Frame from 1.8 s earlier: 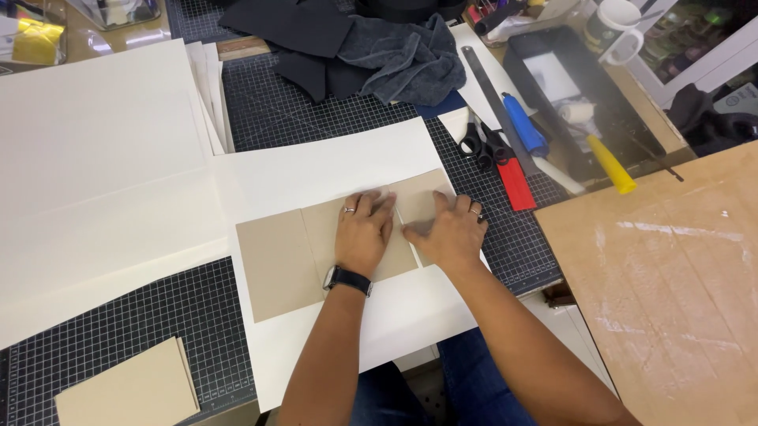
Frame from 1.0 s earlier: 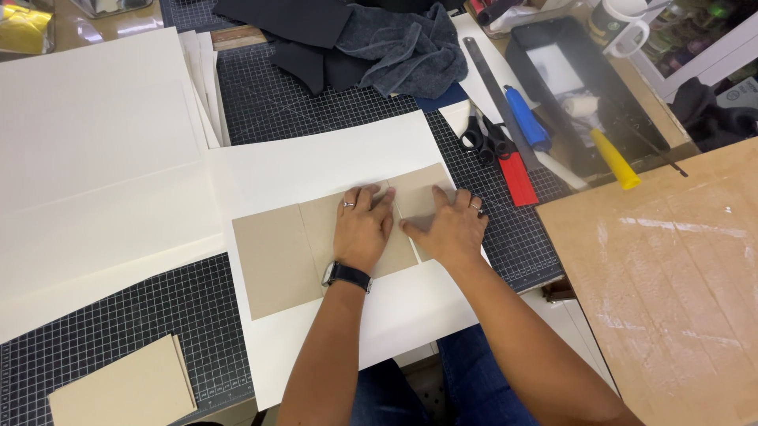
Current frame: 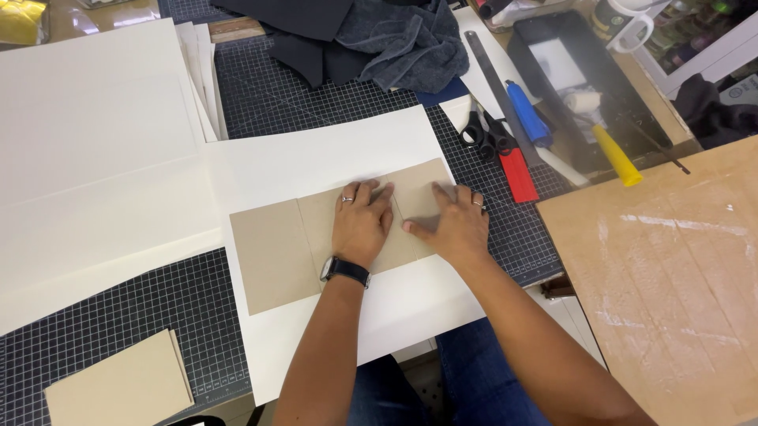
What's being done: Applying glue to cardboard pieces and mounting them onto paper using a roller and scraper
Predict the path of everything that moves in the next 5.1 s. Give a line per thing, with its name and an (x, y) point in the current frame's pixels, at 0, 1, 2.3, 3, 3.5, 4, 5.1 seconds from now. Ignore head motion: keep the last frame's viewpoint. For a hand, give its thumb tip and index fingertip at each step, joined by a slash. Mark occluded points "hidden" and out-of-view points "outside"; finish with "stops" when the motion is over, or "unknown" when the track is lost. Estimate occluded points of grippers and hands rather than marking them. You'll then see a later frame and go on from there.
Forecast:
large white paper sheet: (348, 245) (348, 245) (348, 245) (348, 245) (348, 245) (348, 245) (321, 148)
left hand: (386, 205)/(391, 188) (411, 221)/(393, 190) (411, 222)/(393, 188) (424, 239)/(406, 191) (427, 263)/(406, 193) (428, 262)/(412, 215) (166, 193)/(183, 124)
right hand: (406, 225)/(437, 187) (434, 203)/(447, 175) (460, 195)/(457, 183) (465, 216)/(457, 182) (463, 240)/(440, 170) (469, 246)/(436, 167) (510, 175)/(535, 155)

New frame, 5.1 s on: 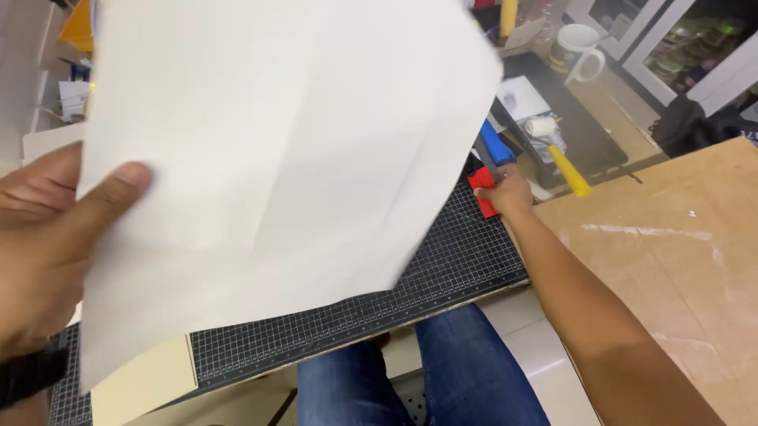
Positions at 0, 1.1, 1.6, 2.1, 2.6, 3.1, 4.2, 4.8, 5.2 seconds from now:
large white paper sheet: (267, 160) (327, 231) stops
red plastic scraper: (484, 192) (389, 269) (375, 263) (344, 250) (323, 271) (316, 284) (434, 280) (380, 249) (379, 248)
left hand: (144, 170)/(161, 139) (343, 235)/(331, 211) (314, 256)/(305, 231) (310, 258)/(306, 234) (291, 259)/(289, 236) (290, 262)/(287, 238) (292, 267)/(284, 244) (349, 266)/(340, 240) (357, 269)/(354, 241)
right hand: (475, 191)/(499, 173) (395, 272)/(383, 267) (383, 266)/(375, 264) (352, 254)/(344, 251) (330, 275)/(324, 272) (323, 286)/(317, 285) (442, 287)/(439, 278) (387, 253)/(382, 250) (385, 250)/(383, 248)

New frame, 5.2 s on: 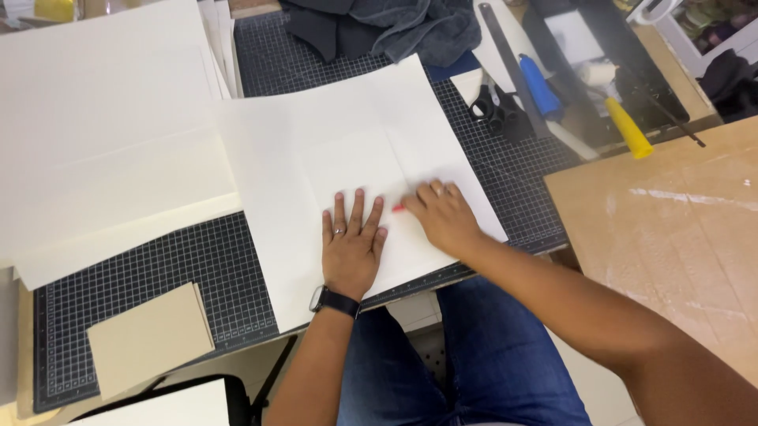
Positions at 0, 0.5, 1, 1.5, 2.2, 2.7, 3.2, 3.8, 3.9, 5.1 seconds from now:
red plastic scraper: (407, 207) (407, 147) (372, 119) (349, 98) (313, 150) (345, 79) (425, 250) (438, 241) (437, 248) (444, 236)
left hand: (385, 230)/(381, 199) (422, 239)/(415, 208) (434, 247)/(427, 211) (401, 210)/(385, 176) (390, 199)/(379, 179) (383, 196)/(361, 162) (382, 198)/(362, 169) (393, 198)/(376, 170) stops
right hand: (414, 210)/(410, 208) (411, 158)/(407, 143) (393, 121)/(372, 113) (363, 102)/(349, 94) (336, 149)/(313, 144) (361, 83)/(348, 75) (433, 254)/(425, 248) (432, 241)/(448, 240) (429, 247)/(446, 248) (444, 246)/(455, 244)

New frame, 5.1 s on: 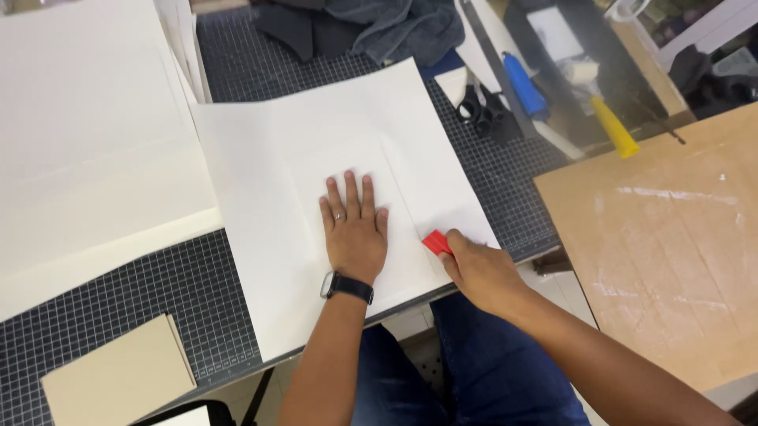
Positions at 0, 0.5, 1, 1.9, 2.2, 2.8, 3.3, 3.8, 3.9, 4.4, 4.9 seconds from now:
red plastic scraper: (442, 246) (373, 153) (345, 80) (280, 90) (339, 135) (289, 104) (288, 120) (307, 118) (317, 157) (338, 229) (346, 315)
left hand: (384, 209)/(366, 178) (358, 191)/(339, 162) (357, 173)/(333, 143) (340, 163)/(315, 137) (335, 167)/(309, 143) (305, 186)/(280, 160) (294, 202)/(276, 175) (293, 206)/(278, 179) (293, 206)/(278, 178) (300, 230)/(289, 199) (312, 246)/(299, 214)
right hand: (443, 257)/(453, 254) (379, 156)/(379, 155) (353, 86)/(348, 74) (286, 97)/(286, 87) (343, 134)/(348, 135) (297, 107)/(296, 105) (299, 124)/(293, 120) (317, 124)/(311, 120) (327, 161)/(322, 159) (349, 237)/(340, 229) (354, 318)/(348, 311)

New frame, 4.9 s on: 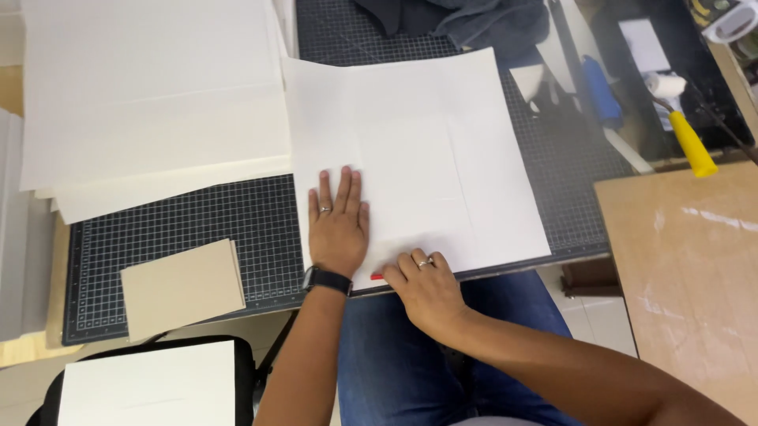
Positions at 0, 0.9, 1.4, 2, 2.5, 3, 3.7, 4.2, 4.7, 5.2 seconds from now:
red plastic scraper: (387, 276) (452, 182) (423, 56) (462, 239) (444, 206) (438, 206) (413, 203) (406, 218) (390, 209) (418, 185)
left hand: (366, 206)/(358, 175) (425, 207)/(417, 175) (425, 201)/(418, 165) (425, 206)/(413, 169) (439, 259)/(424, 221) (441, 271)/(425, 231) (440, 287)/(426, 246) stops
right hand: (395, 280)/(388, 273) (460, 186)/(455, 184) (436, 61)/(426, 51) (484, 243)/(466, 234) (460, 206)/(445, 201) (456, 210)/(438, 203) (423, 204)/(410, 198) (419, 226)/(405, 214) (400, 220)/(389, 205) (441, 189)/(415, 181)

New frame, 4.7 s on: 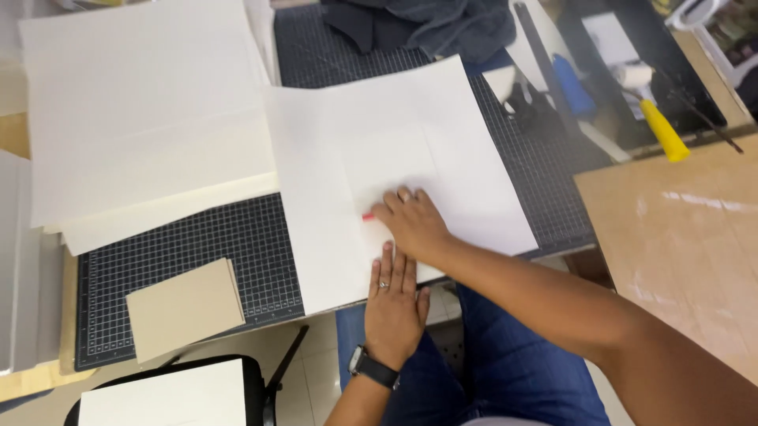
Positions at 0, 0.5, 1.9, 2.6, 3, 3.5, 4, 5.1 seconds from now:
large white paper sheet: (391, 181) (391, 181) (391, 181) (397, 184) (404, 183) stops
red plastic scraper: (378, 215) (404, 191) (383, 283) (444, 238) (436, 236) (373, 260) (374, 217) (377, 59)
left hand: (427, 288)/(413, 252) (426, 287)/(413, 247) (364, 234)/(387, 224) (433, 321)/(439, 281) (430, 329)/(439, 282) (435, 339)/(439, 304) (432, 340)/(438, 304) (439, 302)/(438, 292)
right hand: (388, 226)/(377, 212) (425, 193)/(400, 187) (390, 287)/(385, 279) (463, 243)/(436, 234) (463, 245)/(429, 233) (405, 265)/(368, 257) (395, 222)/(377, 212) (382, 66)/(384, 58)

